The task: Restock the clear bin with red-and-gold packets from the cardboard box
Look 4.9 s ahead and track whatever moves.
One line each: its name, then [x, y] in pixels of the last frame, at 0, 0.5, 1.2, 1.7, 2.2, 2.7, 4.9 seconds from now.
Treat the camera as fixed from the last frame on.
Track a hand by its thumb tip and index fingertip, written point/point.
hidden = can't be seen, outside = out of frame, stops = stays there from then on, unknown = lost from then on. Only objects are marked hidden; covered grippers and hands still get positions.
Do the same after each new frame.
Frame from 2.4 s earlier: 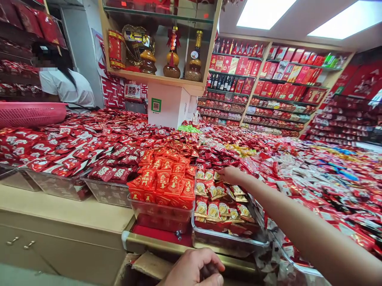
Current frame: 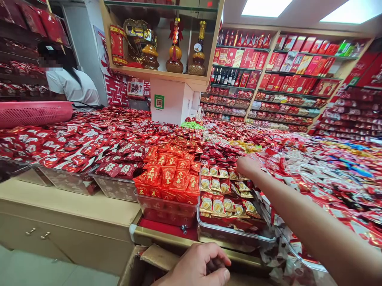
left hand: [229, 277]/[233, 271] [230, 278]/[233, 272] [228, 275]/[233, 271] [228, 275]/[233, 271] [228, 274]/[232, 271] [230, 274]/[232, 271] [231, 267]/[227, 261]
right hand: [235, 167]/[238, 166] [234, 171]/[236, 169] [238, 176]/[240, 174] [237, 178]/[238, 175] [234, 179]/[236, 177] [240, 178]/[238, 175] unknown

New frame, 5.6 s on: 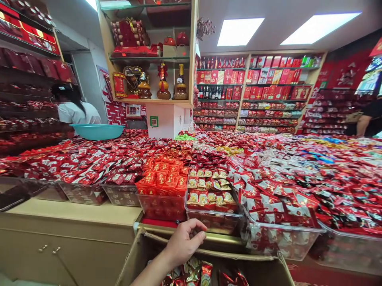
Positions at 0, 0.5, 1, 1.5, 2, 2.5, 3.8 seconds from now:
red-and-gold durian candy packet: hidden [220, 270] [206, 245] [216, 249] [218, 226] [205, 228] [205, 175]
red-and-gold durian candy packet: hidden [210, 251] [201, 221] [187, 225] [207, 248] [197, 236] [199, 248]
left hand: [206, 233]/[207, 232] [207, 258]/[216, 230] [204, 222]/[205, 216] [188, 214]/[187, 206] [211, 258]/[217, 236] [210, 235]/[212, 221] [201, 225]/[210, 234]

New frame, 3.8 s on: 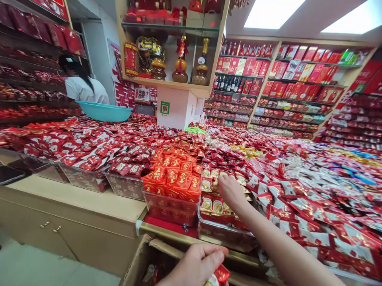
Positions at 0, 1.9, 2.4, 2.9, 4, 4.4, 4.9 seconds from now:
red-and-gold durian candy packet: [218, 276] [218, 259] [205, 238] [210, 239] [206, 183] stops
red-and-gold durian candy packet: hidden hidden hidden hidden [205, 245] [205, 243] [224, 209]
left hand: [225, 250]/[229, 255] [211, 230]/[216, 234] [203, 222]/[205, 214] [215, 230]/[216, 237] [211, 227]/[209, 234] [209, 224]/[210, 231] [205, 222]/[206, 219]
right hand: [222, 183]/[219, 184] [244, 181]/[239, 184] [206, 253]/[205, 243] [214, 251]/[209, 252] [207, 190]/[206, 177] [211, 191]/[208, 179] [224, 211]/[229, 208]

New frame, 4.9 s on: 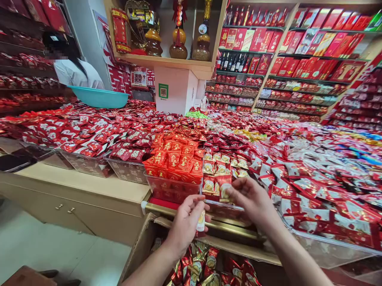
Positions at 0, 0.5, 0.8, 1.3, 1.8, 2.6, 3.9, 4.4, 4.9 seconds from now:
red-and-gold durian candy packet: [225, 189] [210, 187] [209, 186] [211, 183] stops
red-and-gold durian candy packet: [201, 222] [201, 226] [200, 224] [204, 220] [218, 223] [235, 195] hidden hidden hidden
left hand: [205, 202]/[207, 199] [212, 211]/[213, 211] [210, 213]/[211, 208] [206, 208]/[200, 187] [213, 226]/[219, 205] [213, 201]/[217, 191] [235, 227]/[235, 229] outside outside/[231, 264]
right hand: [225, 191]/[230, 189] [213, 184]/[216, 185] [216, 183]/[217, 186] [214, 223]/[217, 210] [233, 224]/[222, 219] [237, 203]/[238, 204] unknown

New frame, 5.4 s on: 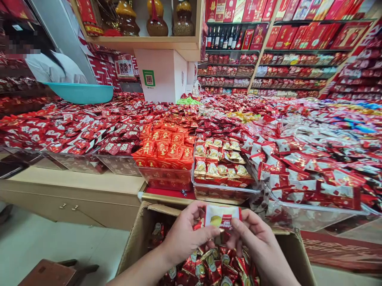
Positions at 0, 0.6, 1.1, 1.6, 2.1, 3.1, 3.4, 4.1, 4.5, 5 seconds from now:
white, yellow and red candy packet: [221, 218] [214, 222] [220, 211] [222, 168] [225, 170] [227, 171] [227, 171] [227, 171] [227, 171] hidden
red-and-gold durian candy packet: hidden hidden [204, 223] [202, 221] [203, 223] [198, 208] [203, 205] [209, 202] [210, 209] [228, 166]
left hand: [220, 229]/[211, 210] [217, 223]/[206, 195] [208, 212]/[204, 194] [207, 215]/[206, 197] [207, 219]/[209, 201] [198, 209]/[197, 188] [204, 209]/[194, 184] [207, 205]/[199, 192] [206, 210]/[200, 192] [198, 204]/[197, 192]
right hand: [234, 222]/[233, 227] [229, 230]/[224, 218] [232, 218]/[233, 217] [228, 168]/[228, 172] [233, 168]/[234, 173] [209, 191]/[208, 189] [208, 207]/[211, 210] [213, 207]/[220, 190] [215, 209]/[216, 190] [231, 162]/[236, 168]

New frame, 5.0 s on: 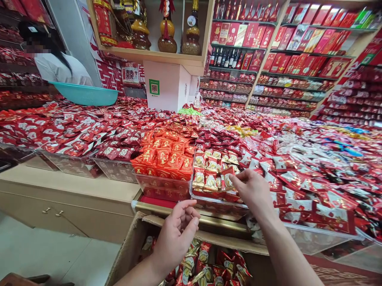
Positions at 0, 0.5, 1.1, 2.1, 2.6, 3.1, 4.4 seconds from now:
red-and-gold durian candy packet: [229, 180] [222, 183] stops
left hand: [198, 218]/[197, 205] [200, 226]/[204, 217] [203, 231]/[210, 226] [199, 228]/[206, 227] [200, 234]/[208, 235] [207, 212]/[212, 209] [223, 223]/[216, 200]
right hand: [232, 175]/[237, 182] [227, 178]/[228, 185] [224, 172]/[222, 177] [207, 248]/[202, 236] unknown

